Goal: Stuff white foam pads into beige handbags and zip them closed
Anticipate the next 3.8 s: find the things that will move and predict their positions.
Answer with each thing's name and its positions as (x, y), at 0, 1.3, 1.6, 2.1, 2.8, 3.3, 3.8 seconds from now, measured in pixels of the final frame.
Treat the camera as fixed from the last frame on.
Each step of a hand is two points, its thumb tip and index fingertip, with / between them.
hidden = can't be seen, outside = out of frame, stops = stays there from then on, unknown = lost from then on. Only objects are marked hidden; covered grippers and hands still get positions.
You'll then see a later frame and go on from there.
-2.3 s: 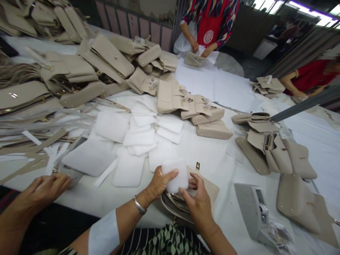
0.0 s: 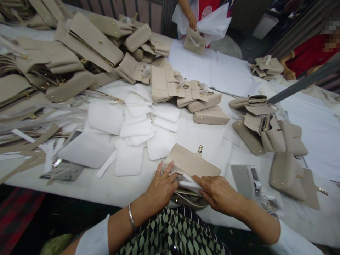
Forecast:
white foam pad: (188, 183) (179, 185) (181, 184) (185, 193) (183, 189) (181, 186) (193, 189)
left hand: (172, 188)/(175, 188) (172, 194)/(176, 192) (173, 194)/(176, 192) (175, 196)/(178, 194) (173, 194)/(176, 190) (171, 192)/(175, 188) (190, 198)/(189, 188)
right hand: (202, 191)/(192, 179) (182, 192)/(179, 180) (187, 190)/(185, 187) (192, 207)/(188, 188) (180, 185)/(177, 179) (189, 196)/(182, 187) (205, 199)/(196, 186)

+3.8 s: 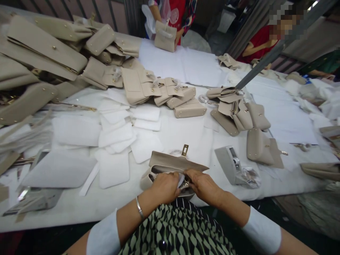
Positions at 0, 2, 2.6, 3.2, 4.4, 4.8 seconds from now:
beige handbag: (173, 177) (173, 178) (168, 177) (172, 174) (171, 170) (170, 171)
left hand: (179, 189)/(177, 179) (184, 195)/(183, 192) (176, 187)/(176, 187) (181, 191)/(182, 189) (189, 191)/(186, 184) (190, 186)/(190, 183)
right hand: (192, 185)/(183, 176) (190, 190)/(188, 189) (191, 187)/(189, 186) (193, 187)/(192, 189) (193, 187)/(194, 189) (198, 185)/(195, 186)

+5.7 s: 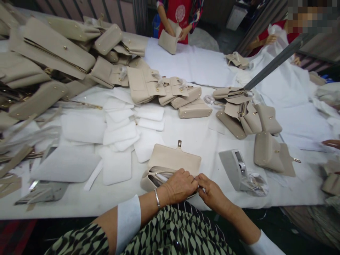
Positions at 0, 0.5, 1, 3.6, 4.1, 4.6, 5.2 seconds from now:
beige handbag: (171, 171) (170, 171) (172, 172) (291, 134) stops
left hand: (194, 187)/(192, 186) (193, 185)/(192, 183) (185, 179)/(184, 175) unknown
right hand: (200, 188)/(195, 189) (197, 188)/(190, 187) (192, 184)/(190, 183) (209, 99)/(210, 98) unknown

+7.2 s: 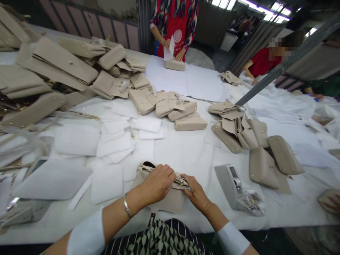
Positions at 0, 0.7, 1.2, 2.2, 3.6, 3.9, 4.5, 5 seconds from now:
beige handbag: (162, 188) (162, 183) (166, 183) (156, 189) (139, 211) (139, 211) (149, 206) (157, 202)
white foam pad: (138, 157) (138, 157) (138, 157) (138, 157) (144, 171) (152, 184) (181, 177) (184, 177)
left hand: (169, 184)/(173, 180) (187, 180)/(187, 176) (170, 172)/(169, 173) (151, 183)/(148, 184) (121, 170)/(124, 160) (133, 198)/(138, 183) (136, 210)/(143, 200) (147, 190)/(149, 189)
right hand: (185, 189)/(180, 177) (185, 183)/(183, 174) (185, 181)/(183, 178) (178, 165)/(174, 166) (142, 170)/(140, 165) (145, 167)/(141, 171) (178, 178)/(179, 168) (185, 177)/(184, 170)

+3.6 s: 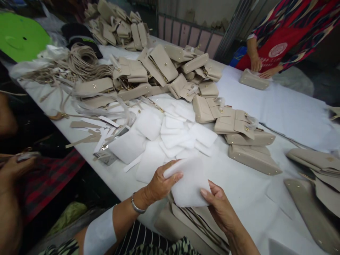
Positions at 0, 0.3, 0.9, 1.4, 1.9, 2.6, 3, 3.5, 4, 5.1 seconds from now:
beige handbag: (189, 228) (189, 228) (195, 234) (195, 230) (198, 227) (195, 224) (195, 224) (192, 225) (190, 223) (190, 216)
white foam pad: (189, 183) (195, 206) (230, 225) (234, 227) (217, 209) (214, 209) (210, 218) (214, 235) (208, 209) (208, 202)
left hand: (182, 176)/(185, 166) (183, 213)/(198, 205) (177, 223)/(187, 218) (187, 205)/(189, 206) (192, 202)/(190, 203) (192, 209)/(191, 205) (191, 207)/(190, 203) (190, 206)/(188, 204) (192, 206)/(190, 204) (192, 198)/(191, 197)
right hand: (200, 189)/(195, 179) (206, 190)/(196, 188) (239, 231)/(236, 213) (247, 235)/(241, 221) (224, 222)/(228, 212) (223, 222)/(226, 212) (224, 240)/(220, 224) (227, 245)/(221, 236) (227, 225)/(219, 210) (220, 215)/(218, 210)

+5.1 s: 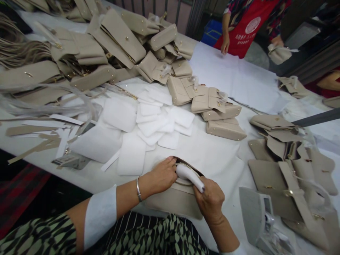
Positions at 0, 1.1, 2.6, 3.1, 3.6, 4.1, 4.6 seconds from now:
beige handbag: (175, 193) (176, 195) (180, 197) stops
white foam pad: (190, 176) (187, 178) (191, 179) (187, 177) (185, 175) (181, 179) (180, 181)
left hand: (176, 177)/(175, 177) (178, 179)/(177, 179) (183, 185)/(181, 185) (185, 182)/(184, 181) (176, 175)/(182, 171) (173, 172)/(175, 175) (175, 172)/(174, 175)
right hand: (200, 184)/(198, 180) (194, 189)/(189, 184) (187, 184)/(190, 186) (185, 182)/(185, 182) (186, 184)/(183, 182) (188, 187)/(181, 182) (187, 190)/(177, 183)

